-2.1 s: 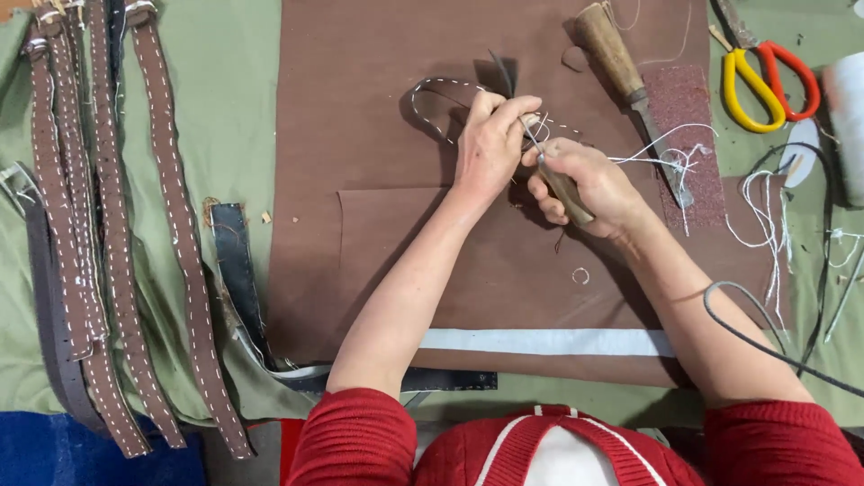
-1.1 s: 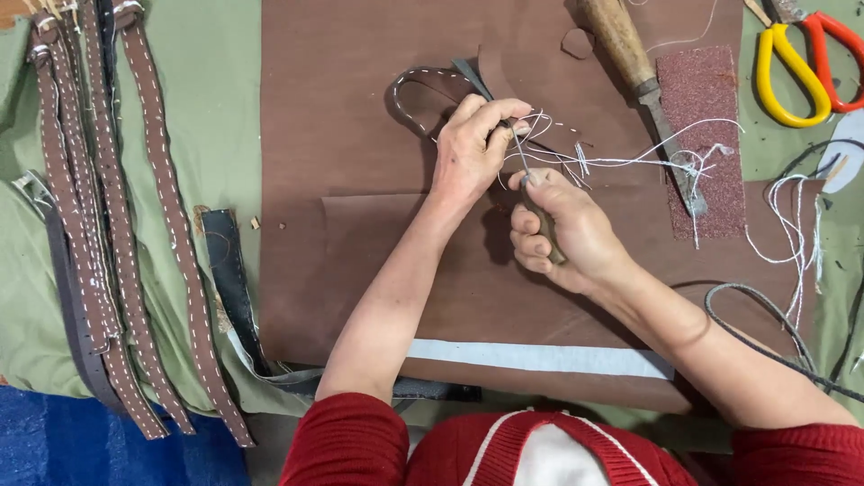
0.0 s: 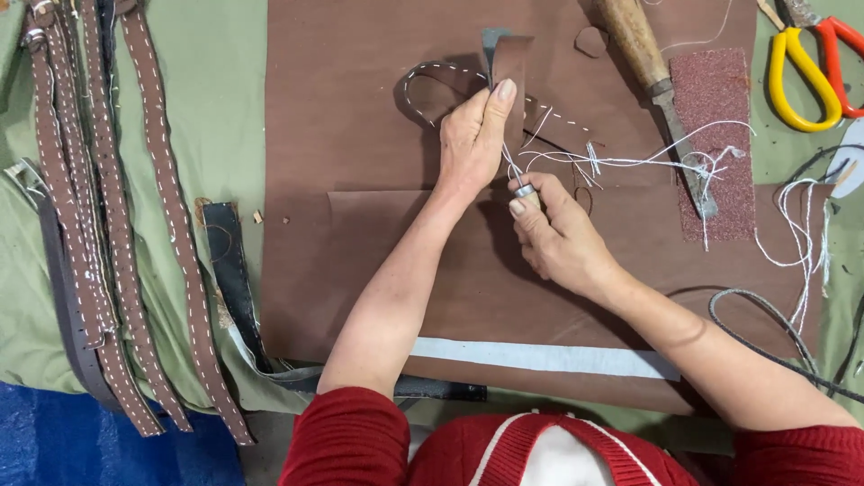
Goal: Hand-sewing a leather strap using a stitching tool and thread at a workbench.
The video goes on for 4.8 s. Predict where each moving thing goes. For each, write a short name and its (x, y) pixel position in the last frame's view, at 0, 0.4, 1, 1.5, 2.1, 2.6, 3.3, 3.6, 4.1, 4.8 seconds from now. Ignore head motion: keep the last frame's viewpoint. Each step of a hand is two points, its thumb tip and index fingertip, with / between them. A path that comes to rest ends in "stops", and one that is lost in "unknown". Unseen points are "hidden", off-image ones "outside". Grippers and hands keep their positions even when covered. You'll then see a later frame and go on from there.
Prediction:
wooden-handled stitching awl: (527, 197) (535, 215) (548, 194) (556, 190) (545, 190) (548, 208) (554, 171) (557, 189) (547, 194) (549, 201)
white sewing thread: (520, 157) (521, 160) (522, 157) (530, 141) stops
left hand: (507, 87)/(480, 129) (506, 87)/(477, 127) (512, 111)/(496, 79) (519, 127)/(532, 94) (509, 122)/(531, 97) (526, 128)/(542, 108) (521, 124)/(533, 93) (513, 120)/(531, 92) (512, 125)/(538, 98) (519, 123)/(537, 88)
right hand: (516, 200)/(511, 195) (530, 191)/(513, 199) (548, 168)/(522, 169) (554, 167)/(530, 170) (542, 172)/(529, 183) (557, 184)/(522, 200) (541, 181)/(551, 159) (555, 165)/(532, 175) (541, 174)/(532, 181) (548, 183)/(527, 171)

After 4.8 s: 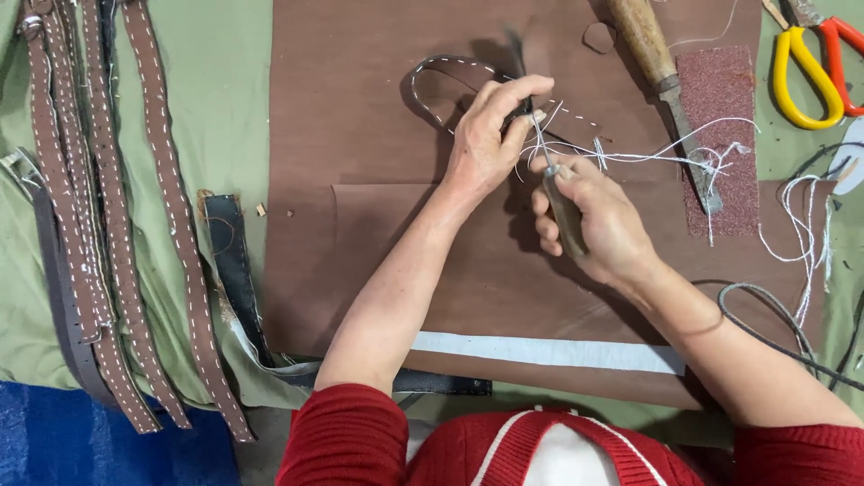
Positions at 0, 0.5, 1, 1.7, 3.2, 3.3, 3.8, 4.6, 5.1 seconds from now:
wooden-handled stitching awl: (558, 196) (576, 158) (558, 161) (602, 157) (506, 250) (506, 250) (510, 249) (641, 138) (581, 155)
brown leather strap with white stitching: (456, 70) (456, 71) (457, 71) (457, 69) (484, 78) (486, 78) (486, 77) (500, 87) (484, 77)
white sewing thread: (539, 143) (539, 135) (540, 134) (529, 139) (559, 156) (560, 156) (561, 156) (567, 165) (526, 135)
left hand: (528, 119)/(547, 83) (531, 116)/(548, 93) (526, 119)/(552, 99) (530, 107)/(520, 74) (575, 142)/(550, 110) (576, 143)/(550, 109) (579, 144)/(550, 111) (573, 165)/(573, 132) (536, 109)/(536, 89)
right hand: (556, 178)/(536, 166) (574, 178)/(574, 130) (561, 195)/(560, 149) (599, 156)/(575, 148) (509, 246)/(504, 226) (508, 245)/(504, 230) (505, 248)/(504, 230) (598, 142)/(623, 132) (574, 166)/(578, 116)

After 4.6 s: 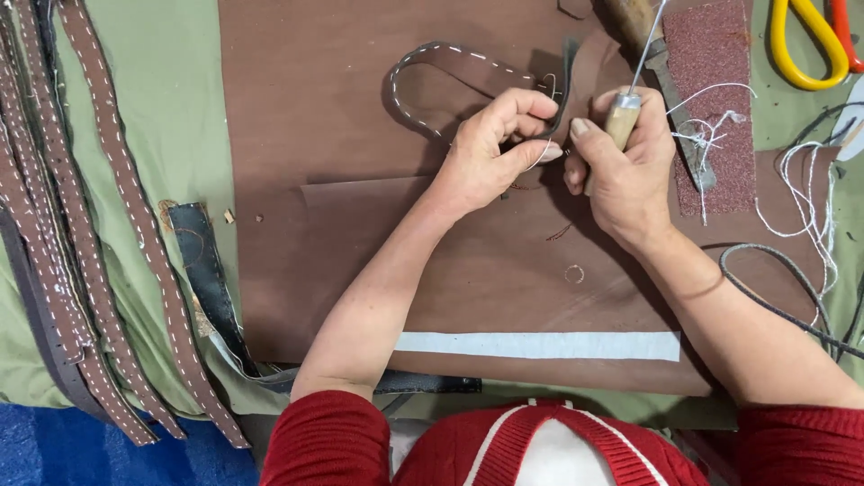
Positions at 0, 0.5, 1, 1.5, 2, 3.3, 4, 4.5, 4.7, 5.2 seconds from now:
wooden-handled stitching awl: (622, 116) (557, 141) (547, 151) (549, 148) (548, 149) (569, 161) (576, 186) (578, 181) (582, 181) (589, 185)
brown leather strap with white stitching: (466, 68) (447, 57) (445, 58) (446, 58) (446, 57) (462, 70) (465, 77) (465, 73) (469, 73) (472, 83)
white sewing thread: (544, 150) (498, 120) (502, 118) (504, 121) (506, 121) (554, 98) (558, 95) (556, 97) (558, 101) (564, 107)
left hand: (551, 150)/(549, 113) (506, 90)/(506, 67) (507, 93)/(505, 60) (510, 96)/(510, 61) (498, 94)/(510, 62) (560, 139)/(572, 113) (580, 153)/(564, 119) (577, 153)/(577, 125) (582, 158)/(587, 126) (590, 169)/(600, 137)
right hand: (576, 123)/(602, 111) (550, 154)/(551, 96) (538, 159)/(536, 109) (540, 156)/(536, 108) (541, 157)/(534, 111) (589, 172)/(572, 154) (619, 129)/(580, 89) (625, 133)/(579, 99) (626, 129)/(580, 99) (648, 123)/(587, 99)

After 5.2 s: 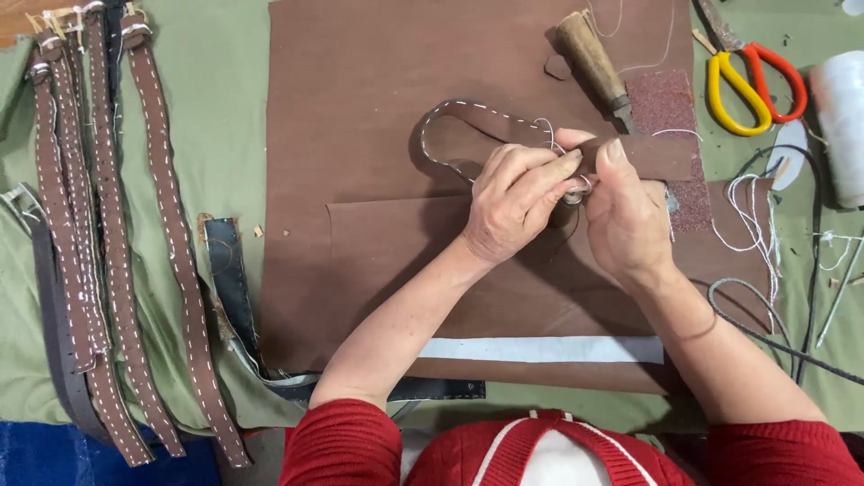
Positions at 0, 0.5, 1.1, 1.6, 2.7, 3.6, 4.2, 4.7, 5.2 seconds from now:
wooden-handled stitching awl: (571, 197) (568, 196) (560, 189) (562, 200) hidden hidden hidden (547, 178) (571, 188)
brown leather strap with white stitching: (479, 117) (477, 113) (478, 103) (472, 136) (480, 180) (485, 168) (465, 170) (463, 155) (530, 178)
white sewing thread: (549, 135) (543, 122) (540, 112) (538, 141) (564, 135) (523, 165) (514, 156) (498, 132) (526, 145)
left hand: (571, 181)/(577, 156) (570, 173)/(571, 149) (560, 170)/(556, 147) (561, 182)/(556, 166) (520, 164)/(566, 185) (553, 156)/(566, 150) (538, 177)/(541, 155) (528, 126)/(553, 166) (499, 174)/(509, 162)
right hand: (611, 147)/(566, 133) (579, 140)/(542, 146) (582, 138)/(543, 150) (591, 143)/(547, 148) (572, 181)/(545, 153) (599, 136)/(557, 140) (580, 152)/(540, 149) (556, 182)/(548, 167) (577, 185)/(556, 195)

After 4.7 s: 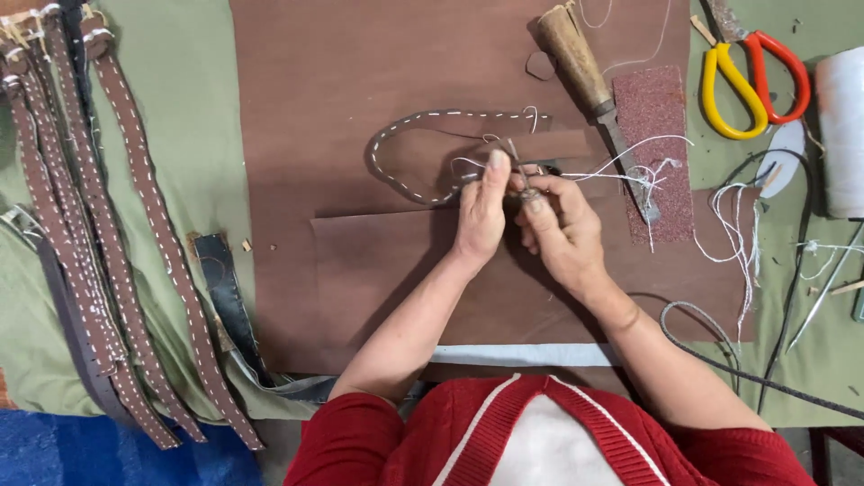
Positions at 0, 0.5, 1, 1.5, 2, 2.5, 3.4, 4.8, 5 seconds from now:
wooden-handled stitching awl: (529, 196) (553, 206) (554, 207) (544, 214) (547, 213) (547, 212) (541, 219) (559, 216) (557, 230)
brown leather strap with white stitching: (439, 186) (504, 213) (504, 213) (504, 213) (504, 213) (504, 213) (504, 213) (450, 185) (446, 185)
white sewing thread: (475, 159) (504, 172) (509, 180) (527, 170) (534, 172) (529, 177) (511, 176) (535, 156) (525, 157)
left hand: (505, 153)/(534, 185) (476, 203)/(486, 191) (508, 179)/(513, 175) (534, 148)/(535, 147) (542, 147)/(534, 160) (536, 164)/(535, 171) (523, 157)/(524, 154) (537, 174)/(531, 172) (530, 174)/(523, 174)
right hand: (537, 201)/(531, 183) (558, 206)/(539, 212) (559, 206)/(542, 217) (547, 213)/(537, 216) (546, 216)/(541, 221) (547, 211)/(540, 217) (539, 216)/(534, 215) (563, 192)/(544, 233) (561, 202)/(543, 229)

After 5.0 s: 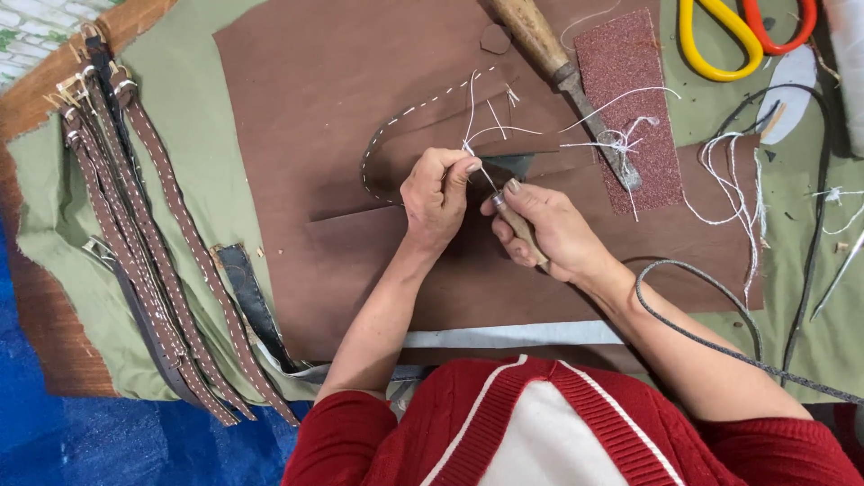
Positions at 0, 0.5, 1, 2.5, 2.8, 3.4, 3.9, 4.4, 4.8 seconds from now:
white sewing thread: (468, 142) (467, 135) (462, 130) (457, 134) (456, 126) (450, 133) (450, 140) (450, 147) (454, 151)
left hand: (475, 158)/(470, 159) (466, 146)/(464, 147) (475, 156)/(464, 145) (465, 163)/(458, 158) (475, 164)/(457, 132) (467, 157)/(468, 146) (463, 164)/(466, 155) (463, 172)/(466, 163) (466, 176)/(469, 168)
right hand: (507, 183)/(494, 212) (510, 183)/(494, 213) (503, 188)/(493, 223) (496, 208)/(501, 196) (492, 208)/(503, 186) (494, 209)/(508, 198) (486, 226)/(498, 205) (483, 227)/(496, 211) (493, 220)/(499, 224)

